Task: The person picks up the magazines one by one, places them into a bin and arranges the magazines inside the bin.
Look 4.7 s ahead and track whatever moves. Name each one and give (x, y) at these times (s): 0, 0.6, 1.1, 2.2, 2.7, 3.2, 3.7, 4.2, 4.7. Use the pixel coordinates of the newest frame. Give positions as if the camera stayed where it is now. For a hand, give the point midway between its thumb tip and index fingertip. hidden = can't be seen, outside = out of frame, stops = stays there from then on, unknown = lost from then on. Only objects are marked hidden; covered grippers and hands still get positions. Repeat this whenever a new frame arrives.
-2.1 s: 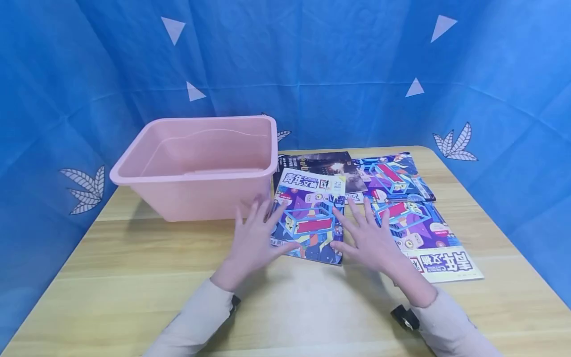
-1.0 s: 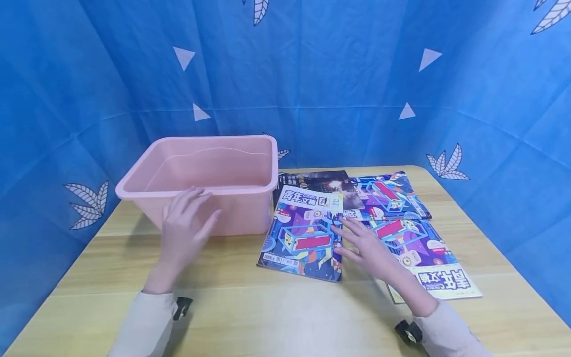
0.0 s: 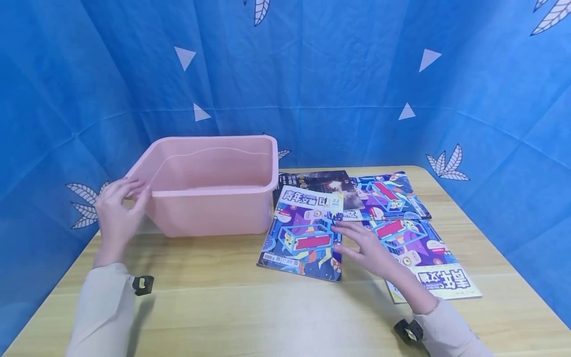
colorful illustrated magazine: (304, 232) (304, 232) (304, 232) (304, 232) (304, 232) (303, 232) (303, 235) (297, 234) (297, 243)
right hand: (330, 239) (327, 235) (322, 221) (311, 202) (312, 205) (310, 204) (310, 204) (311, 200) (316, 204)

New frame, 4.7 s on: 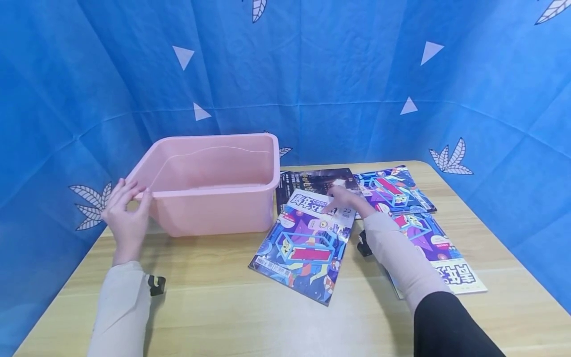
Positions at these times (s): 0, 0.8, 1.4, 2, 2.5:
colorful illustrated magazine: (307, 244) (316, 245) (320, 239) (332, 226) (343, 210)
right hand: (321, 203) (332, 200) (344, 192) (361, 187) (379, 178)

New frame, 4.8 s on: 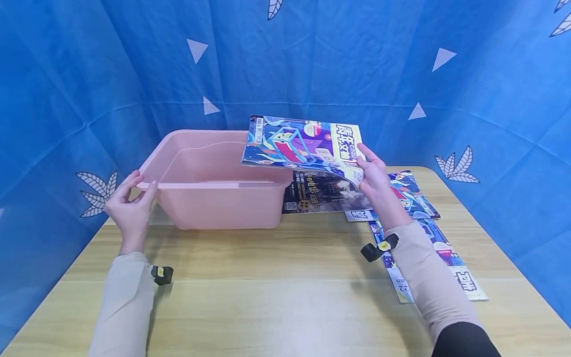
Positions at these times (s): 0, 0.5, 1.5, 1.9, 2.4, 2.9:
colorful illustrated magazine: (303, 147) (278, 149) (240, 150) (232, 155) (226, 159) (237, 177)
right hand: (356, 147) (332, 142) (280, 134) (265, 137) (254, 141) (246, 150)

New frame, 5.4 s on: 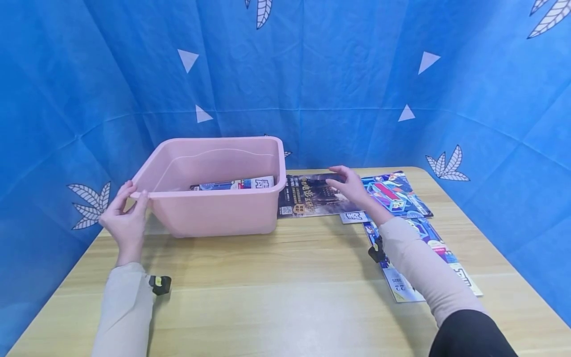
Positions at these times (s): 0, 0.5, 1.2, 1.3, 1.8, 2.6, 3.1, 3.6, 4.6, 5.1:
dark-covered magazine: (317, 194) (317, 194) (317, 194) (317, 194) (319, 194) (323, 198) (323, 194) (327, 192) (333, 164) (338, 156)
right hand: (325, 175) (340, 184) (347, 195) (345, 194) (344, 193) (355, 195) (360, 191) (366, 189) (373, 167) (381, 160)

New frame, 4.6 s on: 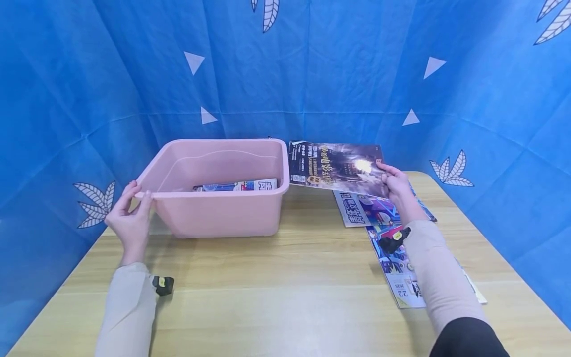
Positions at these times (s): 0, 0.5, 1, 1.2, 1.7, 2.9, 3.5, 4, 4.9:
dark-covered magazine: (337, 168) (343, 159) (338, 156) (332, 157) (308, 158) (254, 161) (241, 163) (230, 166) (237, 186)
right hand: (377, 171) (384, 164) (379, 163) (375, 164) (354, 159) (298, 154) (280, 149) (264, 148) (263, 153)

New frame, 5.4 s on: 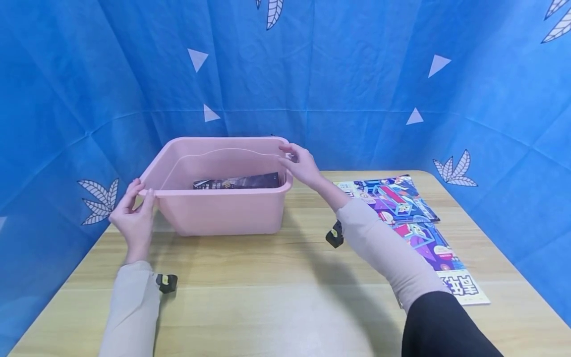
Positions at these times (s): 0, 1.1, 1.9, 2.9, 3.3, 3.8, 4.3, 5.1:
right hand: (274, 152) (315, 175) (350, 190) (393, 192) (402, 199) (406, 207) (409, 213) (418, 214)

